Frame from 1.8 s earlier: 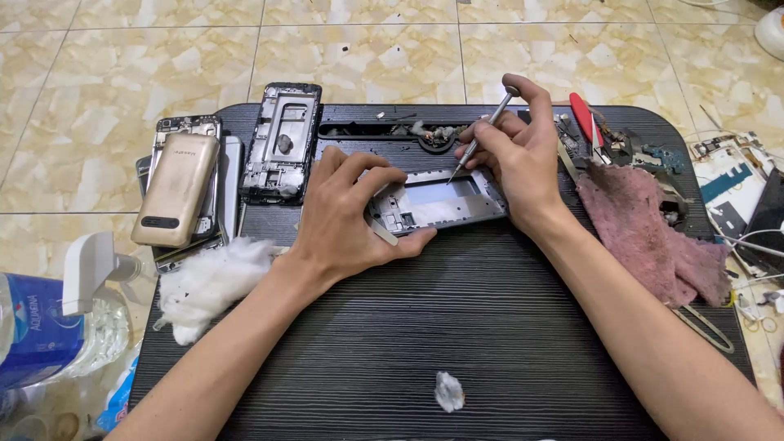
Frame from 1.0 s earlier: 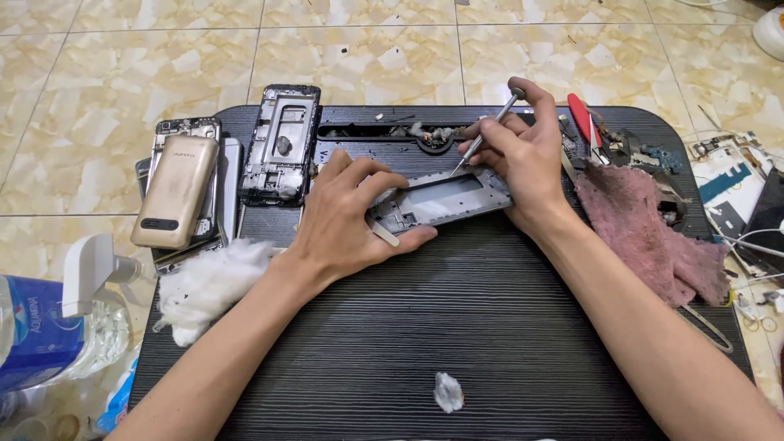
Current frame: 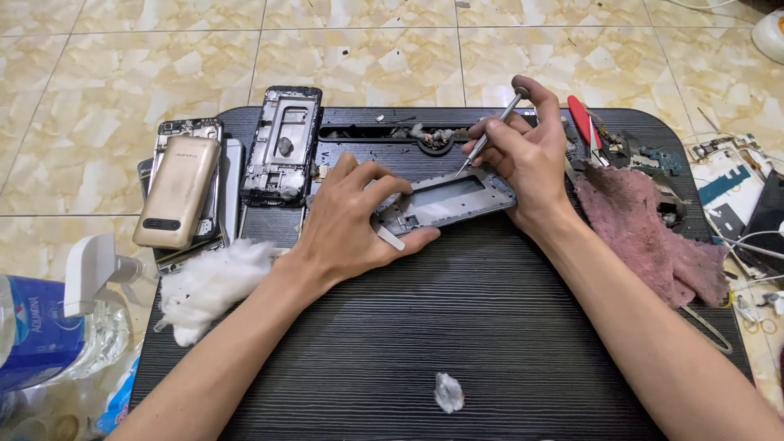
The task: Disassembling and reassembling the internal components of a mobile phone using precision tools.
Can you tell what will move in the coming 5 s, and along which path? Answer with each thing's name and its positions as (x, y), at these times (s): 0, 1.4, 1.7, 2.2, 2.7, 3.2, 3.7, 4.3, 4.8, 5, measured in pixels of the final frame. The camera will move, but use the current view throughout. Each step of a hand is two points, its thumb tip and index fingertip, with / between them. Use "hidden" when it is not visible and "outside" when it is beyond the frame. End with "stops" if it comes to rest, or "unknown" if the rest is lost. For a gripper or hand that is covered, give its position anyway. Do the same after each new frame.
grey phone midframe: (445, 202) (448, 204) (452, 205) (443, 208) (441, 196) (440, 205) (448, 225) (446, 214) (447, 223) (446, 220)
silver precision screwdriver: (491, 131) (497, 129) (495, 129) (495, 129) (505, 125) (489, 129) (499, 135) (489, 172) (491, 155) (489, 153)
metal tweezers: (386, 234) (405, 241) (408, 232) (405, 234) (404, 236) (398, 233) (392, 238) (398, 236) (408, 220) (404, 213)
left hand: (433, 232)/(407, 190) (439, 234)/(414, 200) (436, 235)/(415, 204) (439, 251)/(406, 216) (437, 232)/(414, 200) (437, 240)/(410, 194) (433, 260)/(419, 190) (399, 230)/(420, 192) (427, 209)/(414, 177) (423, 202)/(402, 169)
right hand: (492, 125)/(517, 78) (503, 124)/(519, 78) (501, 122)/(518, 78) (502, 124)/(518, 77) (515, 117)/(528, 79) (485, 131)/(513, 80) (496, 123)/(513, 74) (469, 143)/(462, 113) (487, 122)/(460, 123) (496, 118)/(474, 111)

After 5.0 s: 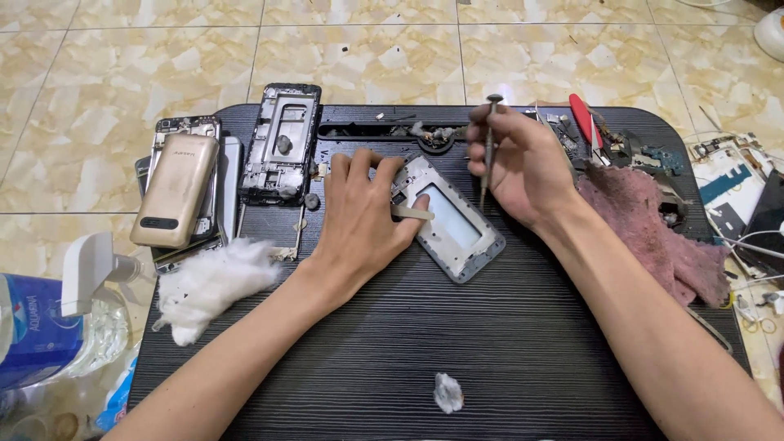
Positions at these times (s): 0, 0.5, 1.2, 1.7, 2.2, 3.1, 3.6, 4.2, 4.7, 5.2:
silver precision screwdriver: (489, 152) (493, 127) (484, 132) (483, 128) (463, 130) stops
left hand: (422, 201)/(401, 167) (428, 202)/(412, 153) (429, 194)/(418, 159) stops
right hand: (495, 116)/(474, 109) (490, 114)/(495, 92) (482, 112)/(504, 103) (473, 121)/(520, 74) (450, 149)/(470, 85) (442, 158)/(472, 80) (441, 158)/(472, 80) (446, 153)/(470, 84) (448, 157)/(471, 84) (454, 155)/(478, 80)

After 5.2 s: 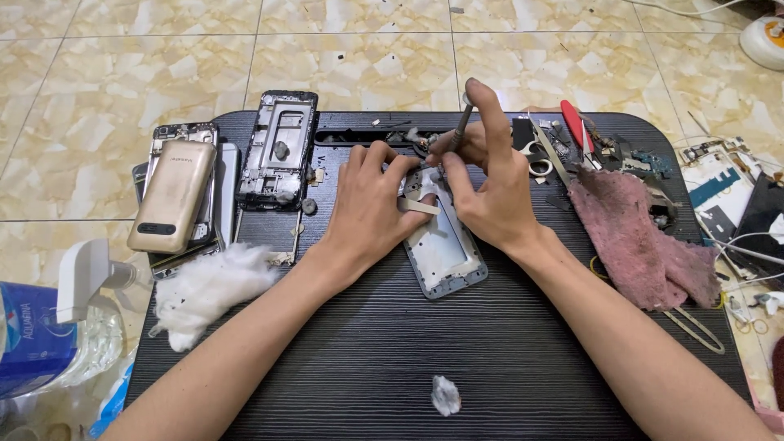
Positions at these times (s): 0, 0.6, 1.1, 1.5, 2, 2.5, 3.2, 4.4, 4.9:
silver precision screwdriver: (459, 135) (458, 133) (465, 129) (467, 127) (486, 123) (488, 122) (495, 119) (479, 124) (477, 122)
metal tweezers: (410, 205) (411, 206) (410, 205) (410, 206) (416, 192) (448, 195) (375, 175) (345, 173) (335, 199)
left hand: (430, 203)/(415, 162) (431, 205)/(414, 163) (430, 205)/(414, 163) (430, 204)/(415, 161) (430, 181)/(422, 177) (439, 177)/(432, 168) (359, 165)/(363, 158) (349, 181)/(329, 173) (436, 203)/(390, 164)
right hand: (451, 158)/(473, 85) (437, 156)/(471, 86) (452, 151)/(481, 77) (454, 148)/(492, 70) (476, 131)/(529, 64) (478, 131)/(531, 66) (479, 133)/(530, 67) (461, 138)/(513, 69) (459, 137)/(517, 69)

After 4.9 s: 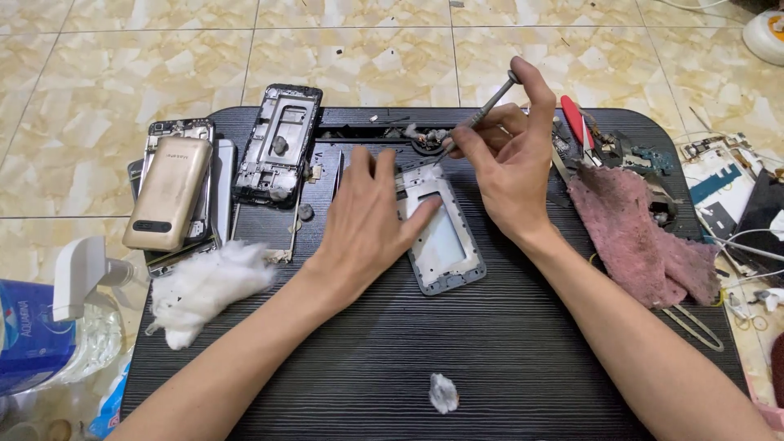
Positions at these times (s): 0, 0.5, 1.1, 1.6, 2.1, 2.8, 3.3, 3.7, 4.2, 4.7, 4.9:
silver precision screwdriver: (477, 119) (474, 121) (463, 126) (454, 132) (456, 134) (454, 134) (463, 133) (462, 132) (458, 130) (466, 126) (467, 125)
left hand: (435, 200)/(389, 161) (439, 201)/(406, 168) (439, 201)/(406, 168) (437, 203)/(406, 168) (438, 202)/(406, 167) (441, 201)/(406, 169) (439, 202)/(407, 167) (442, 199)/(409, 168) (439, 199)/(404, 168) (449, 187)/(422, 162) (447, 182)/(426, 163)
right hand: (459, 134)/(517, 65) (459, 136)/(500, 64) (442, 143)/(482, 74) (447, 153)/(468, 78) (442, 154)/(466, 84) (441, 154)/(463, 89) (449, 151)/(479, 86) (451, 144)/(477, 80) (451, 152)/(468, 83) (448, 144)/(482, 76) (460, 144)/(492, 71)

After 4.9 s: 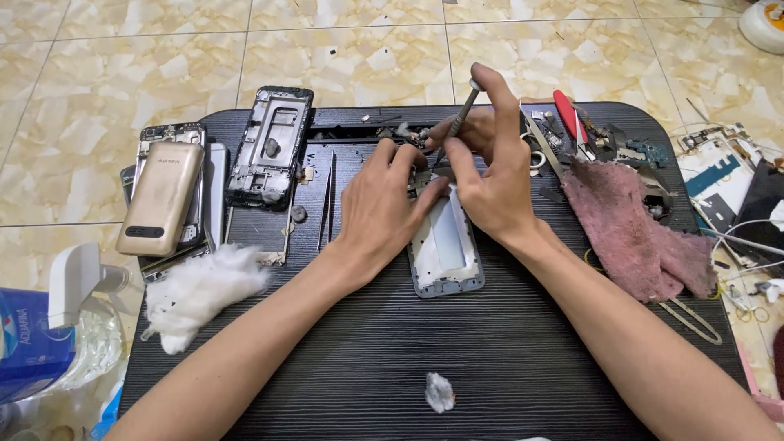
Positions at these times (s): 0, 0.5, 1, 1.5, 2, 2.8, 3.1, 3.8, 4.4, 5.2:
silver precision screwdriver: (456, 125) (453, 124) (450, 124) (451, 124) (449, 123) (451, 123) (449, 123) (449, 124) (463, 117) (470, 119)
metal tweezers: (328, 200) (328, 200) (328, 200) (328, 200) (328, 200) (328, 200) (328, 200) (328, 200) (328, 200) (292, 211)
left hand: (439, 182)/(418, 163) (438, 184)/(421, 167) (439, 186)/(421, 167) (438, 187)/(420, 167) (438, 185)/(420, 167) (435, 184)/(417, 170) (433, 185)/(417, 167) (433, 185)/(416, 169) (434, 179)/(419, 174) (364, 166)/(368, 154)
right hand: (450, 144)/(478, 70) (439, 145)/(468, 72) (450, 151)/(469, 69) (435, 145)/(468, 70) (444, 149)/(470, 69) (433, 144)/(471, 64) (431, 150)/(470, 67) (433, 146)/(469, 69) (454, 139)/(497, 59) (456, 135)/(501, 66)

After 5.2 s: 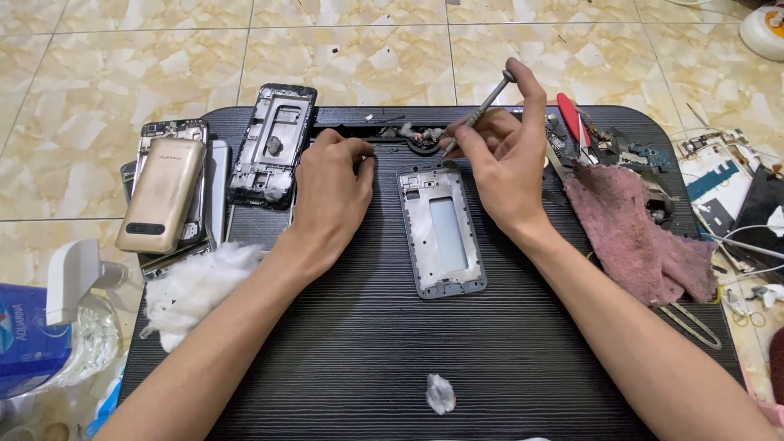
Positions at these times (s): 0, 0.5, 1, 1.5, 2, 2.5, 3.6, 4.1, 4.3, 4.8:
silver precision screwdriver: (475, 118) (475, 118) (470, 120) (464, 127) (459, 128) (446, 137) (451, 134) stops
metal tweezers: (294, 208) (304, 204) (314, 200) stops
left hand: (368, 164)/(371, 152) (362, 161)/(364, 145) (430, 191)/(408, 163) stops
right hand: (460, 133)/(507, 65) (462, 132)/(507, 65) (455, 139)/(496, 61) (449, 146)/(485, 69) (443, 149)/(472, 78) (436, 159)/(449, 93) (434, 151)/(465, 77) (434, 148)/(461, 82) (444, 147)/(467, 82) (439, 147)/(464, 74)

